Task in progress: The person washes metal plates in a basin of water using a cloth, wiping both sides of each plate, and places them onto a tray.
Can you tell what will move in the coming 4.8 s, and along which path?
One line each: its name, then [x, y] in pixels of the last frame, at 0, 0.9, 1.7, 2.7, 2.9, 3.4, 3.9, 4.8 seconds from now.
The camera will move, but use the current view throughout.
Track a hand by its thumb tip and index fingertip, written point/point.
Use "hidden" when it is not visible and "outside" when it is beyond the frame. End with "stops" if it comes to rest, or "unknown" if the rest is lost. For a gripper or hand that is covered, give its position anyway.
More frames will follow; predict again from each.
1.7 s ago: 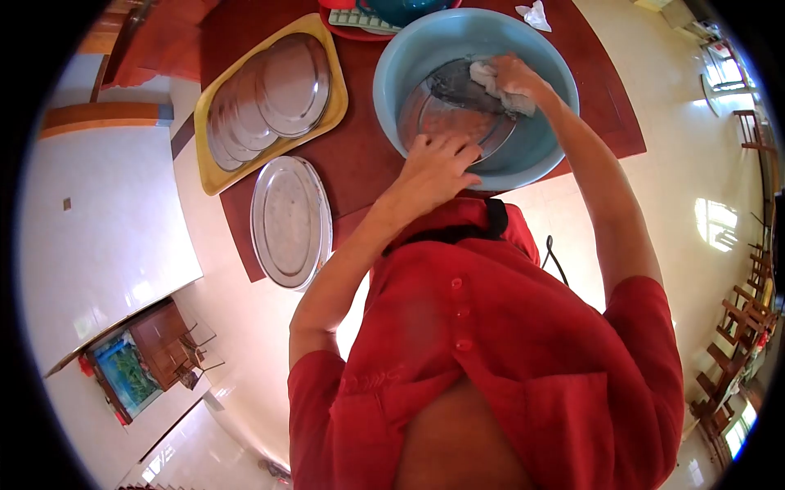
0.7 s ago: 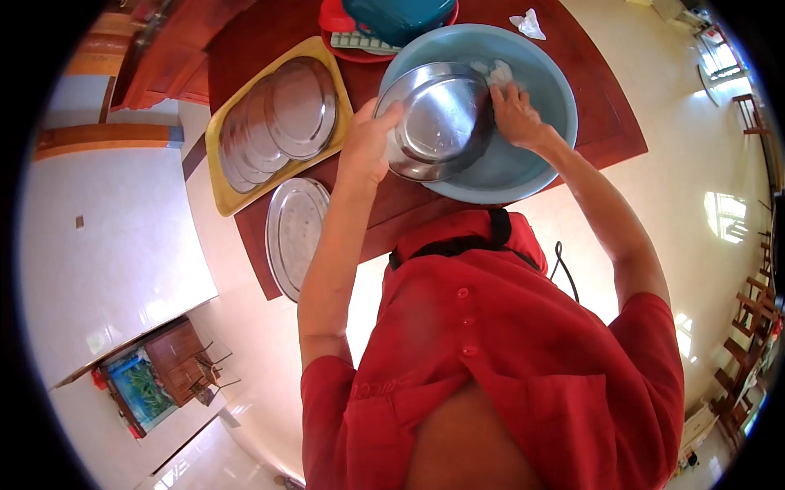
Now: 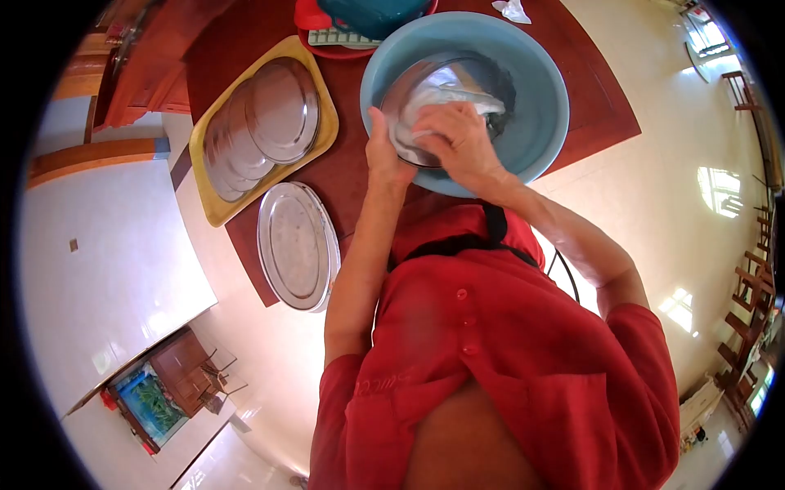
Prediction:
oval metal plate: [446, 108] [437, 115] [431, 124] [439, 106] [458, 94] [448, 134] [424, 116] [437, 98]
white dishcloth: [444, 105] [481, 90] [406, 91] [480, 115] [504, 112] [515, 94] [477, 91] [417, 95]
left hand: [369, 107]/[406, 97] [374, 108]/[399, 97] [378, 104]/[408, 90] [429, 117]/[426, 98] [463, 130]/[459, 94] [439, 176]/[467, 160] [404, 155]/[354, 113] [353, 109]/[386, 91]
right hand: [425, 138]/[420, 130] [481, 82]/[487, 70] [395, 92]/[386, 82] [478, 100]/[488, 90] [504, 82]/[503, 80] [509, 62]/[508, 59] [469, 90]/[475, 64] [383, 110]/[375, 96]

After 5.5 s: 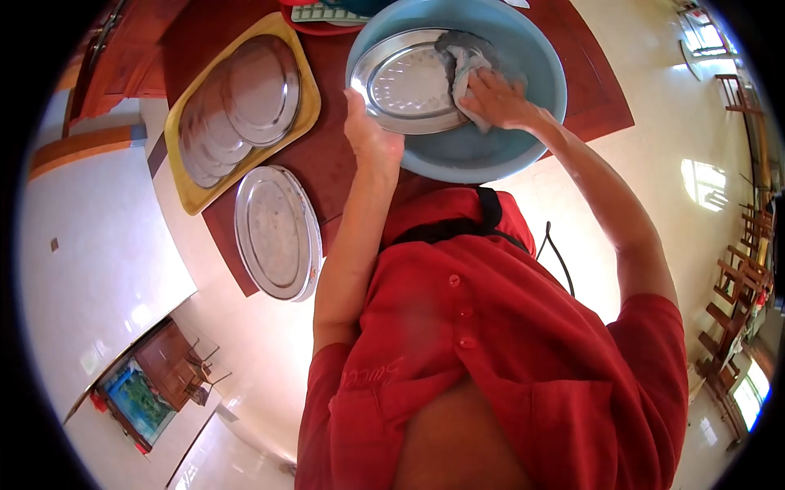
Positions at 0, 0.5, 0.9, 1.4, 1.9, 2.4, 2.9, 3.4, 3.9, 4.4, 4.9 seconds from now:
oval metal plate: [421, 81] [417, 77] [427, 77] [423, 84] [423, 82] [435, 84] [429, 92] [409, 95] [411, 85] stops
white dishcloth: [470, 81] [462, 48] [428, 85] [477, 75] [450, 47] [413, 89] [462, 80] [470, 79] [476, 78] [485, 87] [476, 75]
left hand: [346, 91]/[371, 72] [345, 87]/[374, 72] [341, 85]/[374, 69] [348, 89]/[372, 74] [347, 89]/[372, 75] [349, 90]/[371, 74] [366, 100]/[377, 98] [337, 102]/[334, 114] [443, 73]/[468, 109] [447, 54]/[475, 66] [495, 72]/[499, 76]
right hand: [467, 107]/[469, 81] [437, 48]/[450, 39] [381, 104]/[371, 95] [489, 101]/[471, 82] [438, 65]/[435, 53] [420, 121]/[396, 111] [479, 96]/[470, 88] [493, 105]/[466, 84] [475, 82]/[468, 62] [486, 55]/[479, 61] [472, 49]/[440, 48]

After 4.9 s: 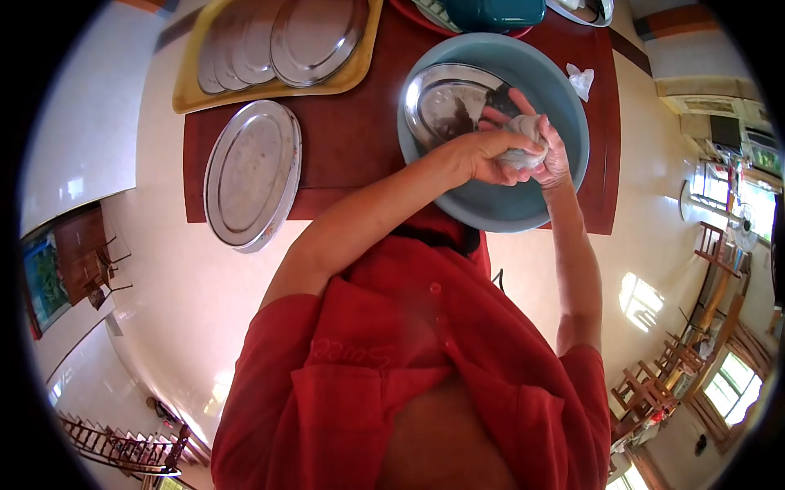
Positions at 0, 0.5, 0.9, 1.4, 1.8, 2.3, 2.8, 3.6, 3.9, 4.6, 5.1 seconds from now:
oval metal plate: [461, 109] [461, 109] [461, 109] [461, 109] [461, 109] [474, 121] [509, 129] [467, 108] [479, 100] [463, 91] [483, 110]
white dishcloth: [524, 140] [523, 132] [519, 145] [535, 152] [533, 159] [547, 187] [544, 180] [521, 105] [517, 118] [508, 113] [573, 140]
left hand: [543, 149]/[540, 150] [537, 163]/[526, 152] [532, 173]/[517, 143] [534, 136]/[522, 130] [492, 116]/[475, 107] [426, 94]/[412, 71] [499, 99]/[501, 81] [415, 71]/[438, 73] [422, 60]/[446, 63] [374, 60]/[409, 51] [448, 143]/[428, 56]
right hand: [538, 120]/[506, 98] [520, 92]/[503, 98] [507, 100]/[503, 121] [576, 131]/[544, 121] [555, 188]/[557, 132] [573, 178]/[558, 154] [564, 171]/[559, 149] [528, 108]/[541, 99] [510, 135]/[518, 127] [520, 118]/[537, 110] [583, 134]/[580, 117]

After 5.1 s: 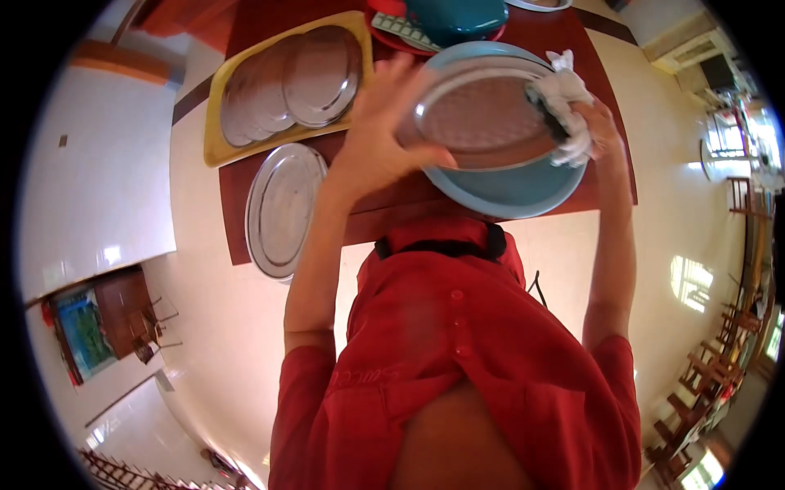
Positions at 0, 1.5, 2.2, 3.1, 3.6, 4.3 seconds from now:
oval metal plate: [481, 113] [443, 105] [291, 73] [315, 74] [318, 76] [318, 81]
white dishcloth: [564, 113] [419, 81] [489, 121] [474, 142] [474, 150] [470, 153]
left hand: [435, 123]/[403, 64] [397, 106]/[402, 95] [265, 96]/[262, 95] [298, 94]/[299, 106] [307, 101]/[302, 134] [265, 204]/[253, 194]
right hand: [570, 104]/[563, 90] [446, 83]/[440, 61] [503, 90]/[504, 80] [485, 118]/[484, 110] [484, 126]/[483, 117] [480, 127]/[476, 121]

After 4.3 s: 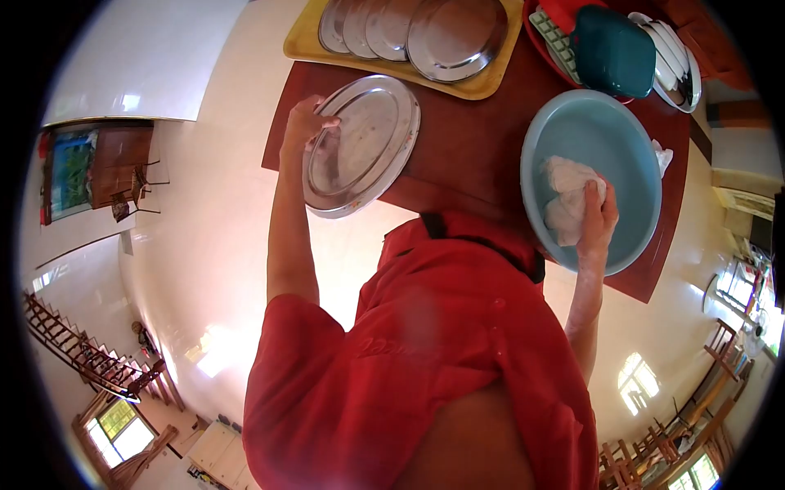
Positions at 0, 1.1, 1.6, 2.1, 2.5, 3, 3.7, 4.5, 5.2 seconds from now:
white dishcloth: [570, 196] [580, 210] [640, 222] [612, 188] [591, 170] [588, 168] [592, 163] [558, 158] [594, 155]
oval metal plate: [359, 143] [373, 121] [564, 169] [555, 183] [558, 178] [568, 184] [580, 170] [579, 166] [567, 157]
left hand: [334, 121]/[326, 105] [343, 91]/[342, 77] [577, 124]/[576, 109] [572, 153]/[568, 142] [569, 147]/[560, 134] [538, 167]/[540, 145] [552, 137]/[554, 124] [531, 107]/[549, 118] [533, 107]/[547, 113]
right hand: [593, 183]/[590, 173] [604, 201]/[599, 190] [663, 223]/[661, 214] [624, 183]/[634, 171] [590, 170]/[606, 159] [590, 162]/[601, 167] [599, 155]/[612, 156] [541, 176]/[541, 155] [589, 172]/[596, 159]

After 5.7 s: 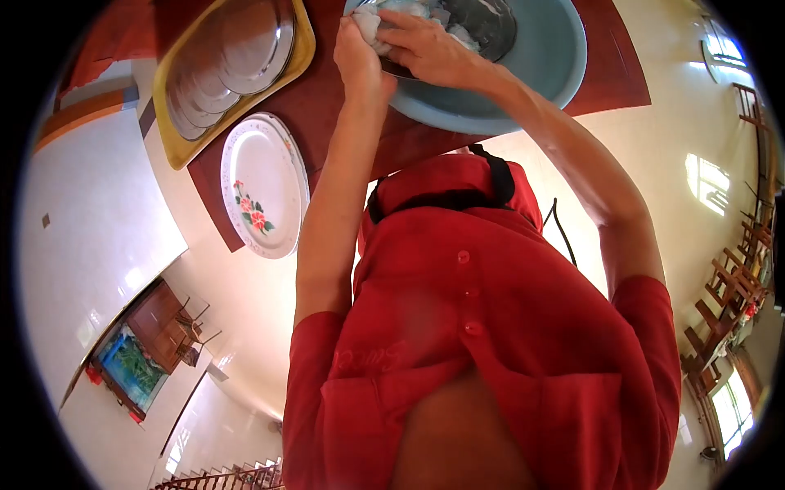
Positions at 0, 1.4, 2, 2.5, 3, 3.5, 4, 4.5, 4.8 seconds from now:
white dishcloth: [395, 27] hidden [468, 39] [494, 23] [502, 26] [507, 24] [495, 19] [497, 37] [405, 22]
oval metal plate: [446, 27] [425, 55] [440, 36] [442, 39] [442, 28] [462, 36] [417, 30] [430, 34] [457, 30]
left hand: [341, 20]/[365, 11] [347, 18]/[367, 8] [354, 22]/[372, 13] [416, 58]/[373, 23] [399, 62]/[406, 44] [425, 54]/[416, 46] [387, 9]/[375, 5] outside [337, 8]/[387, 5]
right hand: [390, 49]/[377, 38] [448, 24]/[437, 13] [473, 64]/[467, 47] [501, 26]/[489, 20] [504, 28]/[498, 22] [504, 16]/[500, 12] [503, 46]/[495, 17] [506, 37]/[495, 20] [401, 40]/[398, 10]

